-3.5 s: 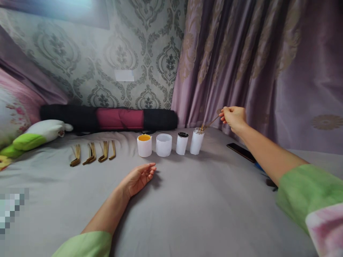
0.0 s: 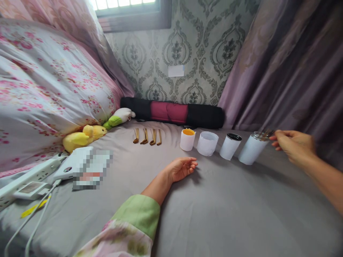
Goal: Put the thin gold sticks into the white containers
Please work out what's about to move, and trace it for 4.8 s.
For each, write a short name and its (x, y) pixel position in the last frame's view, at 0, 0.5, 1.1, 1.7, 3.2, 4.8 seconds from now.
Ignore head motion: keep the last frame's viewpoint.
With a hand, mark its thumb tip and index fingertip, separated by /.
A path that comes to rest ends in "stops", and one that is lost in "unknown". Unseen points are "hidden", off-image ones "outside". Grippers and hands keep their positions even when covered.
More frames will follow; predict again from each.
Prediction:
left hand: (194, 160)/(196, 160) (194, 160)/(196, 160) (194, 160)/(196, 160) (193, 160)/(196, 160) (186, 154)/(187, 154) unknown
right hand: (276, 133)/(272, 137) (278, 135)/(276, 138) (280, 135)/(276, 138) (245, 144)/(242, 149) (213, 159)/(210, 164) (217, 160)/(213, 165)

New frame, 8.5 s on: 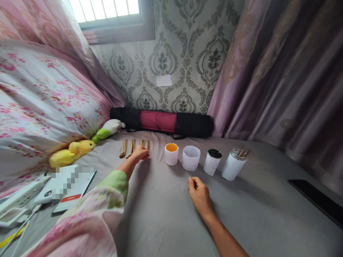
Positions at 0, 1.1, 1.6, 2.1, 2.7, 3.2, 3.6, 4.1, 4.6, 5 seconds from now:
thin gold stick: (141, 146) (155, 153) (156, 155) (159, 155) (167, 150) (181, 154) (191, 164) (196, 172) (198, 175) (197, 175)
left hand: (149, 152)/(150, 154) (160, 162)/(161, 160) (164, 166)/(166, 163) (166, 170)/(167, 165) (169, 174)/(171, 168) (171, 177)/(175, 171) (171, 179)/(177, 172) (174, 182)/(181, 175) (175, 183)/(181, 176) (176, 178)/(179, 175)
right hand: (190, 179)/(188, 184) (190, 179)/(188, 184) (189, 179)/(188, 184) (189, 179)/(187, 184) (189, 180)/(186, 183) (190, 179)/(187, 179) (187, 179)/(186, 176) (189, 177)/(187, 173) (192, 176)/(188, 175) (193, 176)/(190, 175)

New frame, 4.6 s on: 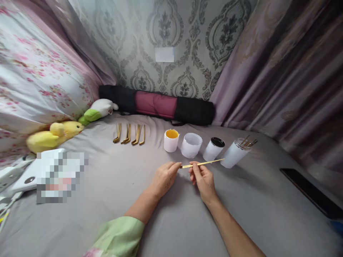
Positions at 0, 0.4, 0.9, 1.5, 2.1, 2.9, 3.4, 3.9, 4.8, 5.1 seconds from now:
thin gold stick: (202, 163) (200, 164) (201, 164) (201, 165) (203, 166) (201, 165) (201, 165) (200, 167) (202, 168) (216, 165)
left hand: (177, 171)/(183, 164) (178, 166)/(180, 163) (179, 165)/(182, 168) (181, 166)/(185, 170) (185, 171)/(187, 174) (184, 172)/(185, 174) stops
right hand: (195, 165)/(190, 164) (197, 165)/(192, 163) (197, 165)/(192, 164) (197, 165)/(193, 165) (199, 166)/(194, 168) (205, 164)/(200, 165) (215, 161)/(209, 161) (225, 161)/(218, 160) (229, 160)/(223, 161) (248, 159)/(242, 160)

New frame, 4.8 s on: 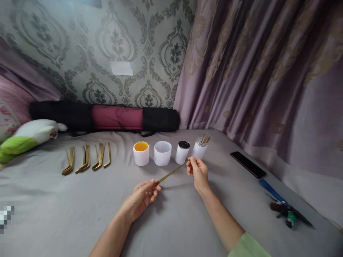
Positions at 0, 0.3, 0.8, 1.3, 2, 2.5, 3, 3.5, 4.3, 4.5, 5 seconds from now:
thin gold stick: (173, 172) (183, 166) (213, 145) (225, 130) (214, 128) (208, 134) (206, 137) (205, 138) stops
right hand: (192, 158)/(189, 160) (204, 153)/(201, 155) (238, 130)/(235, 133) (251, 111)/(247, 116) (226, 112)/(224, 115) (215, 119)/(213, 122) (211, 124)/(209, 126) (209, 128)/(207, 129) (207, 132)/(205, 133) stops

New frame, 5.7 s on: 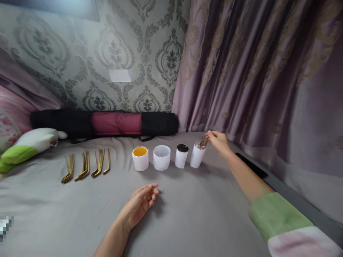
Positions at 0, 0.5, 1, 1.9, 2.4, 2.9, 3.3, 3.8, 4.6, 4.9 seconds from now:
left hand: (154, 186)/(157, 185) (153, 185)/(156, 185) (151, 185)/(154, 187) (151, 186)/(153, 187) (150, 184)/(153, 185) (149, 184)/(151, 183) (145, 182)/(147, 181) (130, 172)/(130, 173) (116, 171)/(115, 169) (108, 170)/(110, 168)
right hand: (209, 131)/(205, 135) (212, 128)/(208, 130) (212, 132)/(209, 133) (183, 158)/(179, 160) (166, 172)/(164, 178) (166, 174)/(165, 180) stops

